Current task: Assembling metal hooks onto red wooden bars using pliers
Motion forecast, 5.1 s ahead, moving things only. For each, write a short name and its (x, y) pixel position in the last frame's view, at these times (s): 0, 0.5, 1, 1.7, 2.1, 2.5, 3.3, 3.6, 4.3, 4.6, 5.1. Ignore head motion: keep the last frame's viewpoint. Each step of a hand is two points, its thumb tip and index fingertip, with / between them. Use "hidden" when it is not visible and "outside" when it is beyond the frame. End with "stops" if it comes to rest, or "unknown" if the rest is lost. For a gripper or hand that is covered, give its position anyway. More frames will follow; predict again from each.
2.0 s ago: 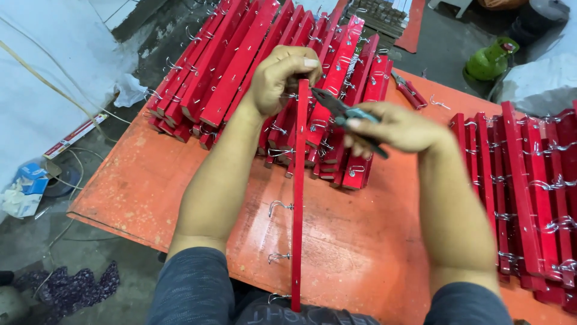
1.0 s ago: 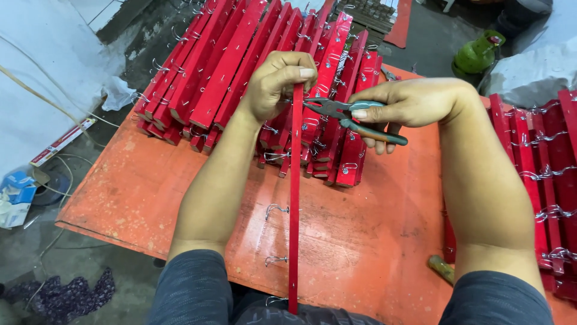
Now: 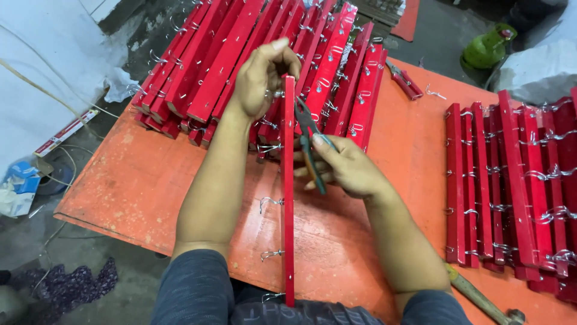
pliers with teal and black handles: (308, 140) (330, 127) (336, 122) (357, 156) (366, 158) (368, 160) (345, 172) (321, 169) (337, 137) (335, 105) (329, 110)
red wooden bar with metal hooks: (288, 191) (301, 177) (312, 169) (313, 172) (316, 177) (319, 180) (309, 171) (304, 165) (315, 129) (314, 105) (309, 107)
left hand: (282, 43)/(297, 73) (268, 45)/(312, 57) (305, 70)/(323, 65) (318, 96)/(337, 78) (338, 122)/(350, 87) (347, 133)/(358, 93) (333, 117)/(336, 86) (322, 103)/(324, 73) (270, 56)/(295, 42) (285, 77)/(313, 50) (276, 68)/(315, 55)
right hand: (315, 139)/(298, 148) (306, 149)/(316, 139) (321, 140)/(321, 143) (367, 162)/(347, 159) (378, 161)/(362, 166) (378, 164)/(366, 175) (353, 153)/(355, 197) (333, 155)/(314, 189) (319, 162)/(327, 149) (311, 130)/(316, 120) (305, 137)/(314, 125)

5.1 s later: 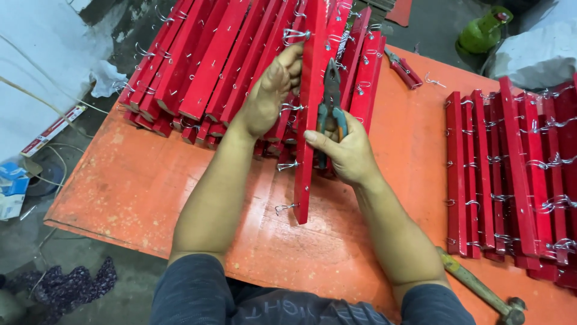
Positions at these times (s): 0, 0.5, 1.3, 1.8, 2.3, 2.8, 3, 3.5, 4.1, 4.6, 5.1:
pliers with teal and black handles: (331, 106) (332, 112) (336, 113) (362, 140) (368, 137) (354, 140) (339, 151) (341, 153) (355, 97) (399, 97) (441, 122)
red wooden bar with metal hooks: (310, 104) (313, 105) (311, 99) (321, 100) (324, 101) (313, 98) (314, 96) (313, 94) (327, 107) (403, 121) (458, 82)
left hand: (276, 63)/(316, 47) (323, 95)/(327, 61) (331, 103)/(323, 94) (339, 107)/(333, 91) (342, 111)/(335, 95) (333, 98)/(325, 89) (333, 96)/(325, 86) (323, 78)/(324, 75) (309, 55)/(314, 57) (320, 95)/(326, 47) (370, 138)/(350, 96)
right hand: (306, 134)/(316, 122) (305, 146)/(322, 131) (315, 147)/(320, 124) (368, 143)/(359, 150) (375, 140)/(368, 148) (352, 132)/(363, 159) (347, 129)/(347, 176) (345, 156)/(326, 161) (356, 119)/(341, 100) (400, 120)/(381, 118) (459, 113)/(427, 114)

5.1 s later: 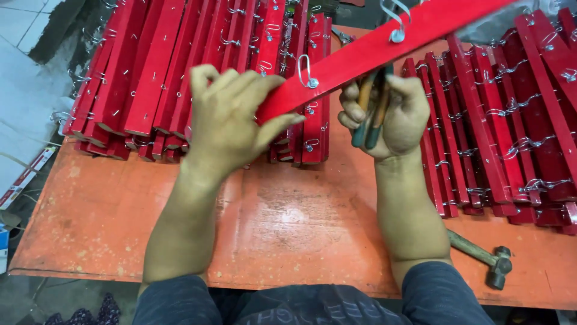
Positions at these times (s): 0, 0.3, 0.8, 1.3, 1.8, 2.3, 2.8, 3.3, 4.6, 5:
pliers with teal and black handles: (376, 90) (372, 85) (323, 87) (310, 91) (304, 94) (307, 94) (309, 90) (299, 97) (321, 105) (321, 103)
red wooden bar with metal hooks: (379, 47) (352, 67) (301, 104) (290, 110) (286, 111) (290, 114) (292, 113) (280, 120) (272, 126) (270, 124)
left hand: (308, 119)/(280, 82) (325, 145)/(299, 116) (249, 55)/(276, 65) (256, 68)/(272, 71) (266, 80)/(255, 96) (276, 85)/(262, 96) (276, 81)/(272, 89) (247, 62)/(280, 68) (282, 111)/(274, 84) (280, 110)/(272, 83)
right hand: (391, 77)/(361, 85) (365, 69)/(342, 64) (305, 104)/(310, 108) (291, 114)/(297, 114) (286, 117)/(295, 116) (285, 116)/(296, 116) (288, 114)/(298, 110) (275, 125)/(282, 111) (331, 113)/(339, 129) (318, 105)/(342, 120)

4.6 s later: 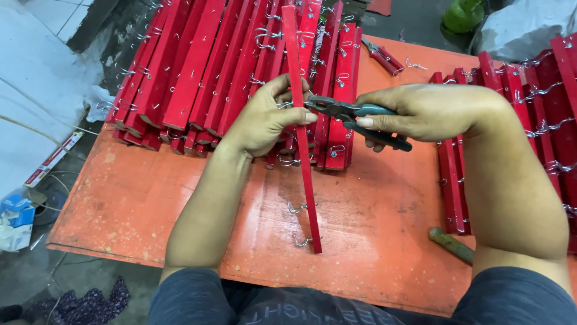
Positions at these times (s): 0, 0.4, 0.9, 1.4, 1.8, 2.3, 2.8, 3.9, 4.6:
pliers with teal and black handles: (353, 116) (353, 113) (324, 143) (330, 143) (343, 74) (335, 69) (322, 80) (315, 83) (308, 88)
red wooden bar with metal hooks: (302, 131) (300, 129) (302, 128) (300, 132) (308, 142) (313, 150) (308, 168) (302, 174) (297, 179)
left hand: (313, 118)/(308, 91) (312, 117)/(306, 90) (315, 115)/(307, 84) (314, 103)/(306, 82) (328, 118)/(321, 93) (325, 127)/(313, 106) (279, 69)/(276, 74) (262, 58)/(270, 56) (256, 54)/(288, 66)
right hand: (362, 124)/(368, 139) (351, 115)/(371, 131) (334, 128)/(322, 171) (328, 143)/(321, 152) (324, 86)/(325, 81) (313, 95)/(322, 82) (299, 111)/(308, 97) (294, 115)/(298, 96) (285, 123)/(287, 98)

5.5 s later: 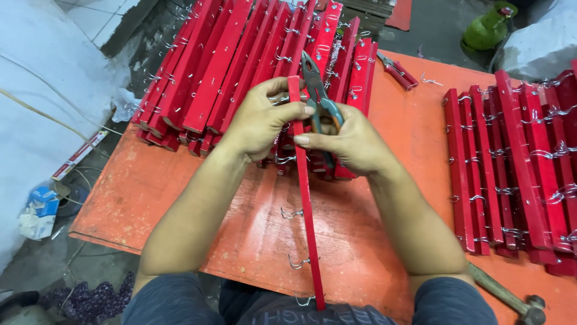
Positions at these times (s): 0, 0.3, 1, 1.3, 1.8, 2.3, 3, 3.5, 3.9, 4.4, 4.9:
pliers with teal and black handles: (319, 99) (359, 107) (356, 110) (328, 134) (318, 147) (331, 151) (340, 68) (241, 32) (215, 35) (209, 48) (213, 55)
red wooden bar with metal hooks: (304, 191) (304, 193) (305, 191) (299, 189) (301, 187) (309, 154) (334, 90) (235, 73) (215, 65) (206, 67) (205, 70)
left hand: (315, 111)/(307, 85) (315, 114)/(308, 87) (313, 113)/(311, 87) (304, 113)/(297, 86) (308, 103)/(301, 80) (277, 80)/(274, 56) (263, 129)/(258, 112) (224, 103)/(203, 110) (204, 82)/(190, 84) (188, 74)/(191, 76) (199, 80)/(200, 85)
right hand: (298, 139)/(306, 119) (360, 111)/(355, 127) (355, 111)/(370, 132) (331, 110)/(326, 149) (313, 143)/(308, 161) (318, 189)/(347, 172) (355, 102)/(350, 71) (267, 56)/(245, 26) (214, 54)/(217, 47) (197, 58)/(208, 63) (210, 71)/(214, 70)

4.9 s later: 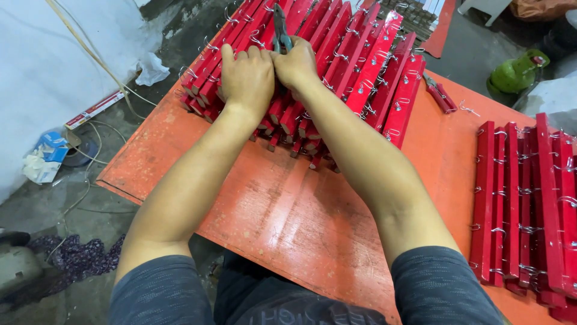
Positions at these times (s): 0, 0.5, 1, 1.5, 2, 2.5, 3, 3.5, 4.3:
pliers with teal and black handles: (281, 40) (286, 43) (323, 57) (485, 159) outside outside outside outside outside
left hand: (261, 61)/(259, 66) (261, 57)/(258, 65) (281, 72)/(271, 52) (429, 113)/(423, 102) (544, 204)/(528, 196) outside outside outside outside
right hand: (273, 55)/(278, 55) (271, 54)/(278, 53) (305, 72)/(316, 74) (470, 172)/(476, 167) outside outside outside outside outside

